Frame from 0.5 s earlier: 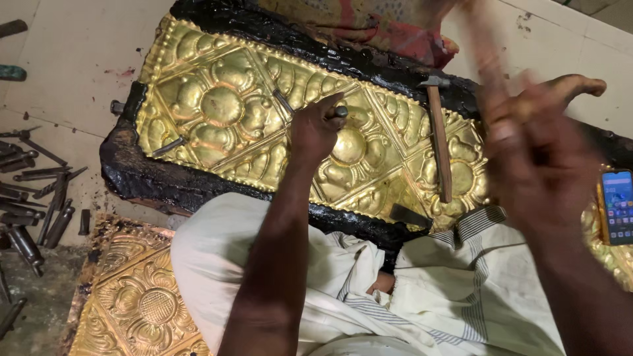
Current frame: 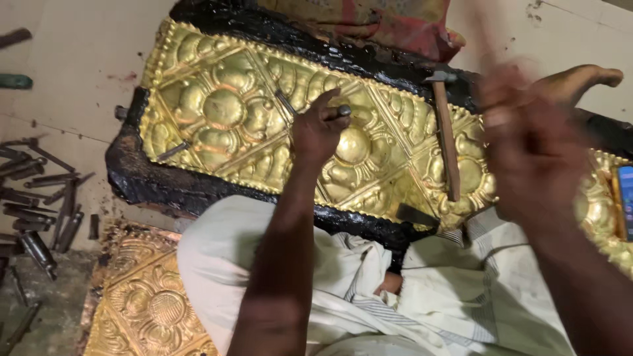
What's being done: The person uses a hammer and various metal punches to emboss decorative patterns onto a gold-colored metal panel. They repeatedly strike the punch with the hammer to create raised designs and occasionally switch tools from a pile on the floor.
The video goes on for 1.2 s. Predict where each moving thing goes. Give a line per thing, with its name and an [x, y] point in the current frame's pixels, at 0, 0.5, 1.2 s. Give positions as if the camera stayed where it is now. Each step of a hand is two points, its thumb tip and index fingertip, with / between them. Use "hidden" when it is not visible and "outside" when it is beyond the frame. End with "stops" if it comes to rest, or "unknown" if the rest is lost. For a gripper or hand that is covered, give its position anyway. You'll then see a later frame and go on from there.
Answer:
wooden-handled hammer: [488, 51] [589, 47] [418, 122]
left hand: [345, 118]/[334, 90] [350, 115]/[342, 84] [356, 116]/[345, 81]
right hand: [492, 126]/[489, 117] [538, 121]/[538, 98] [444, 161]/[443, 136]

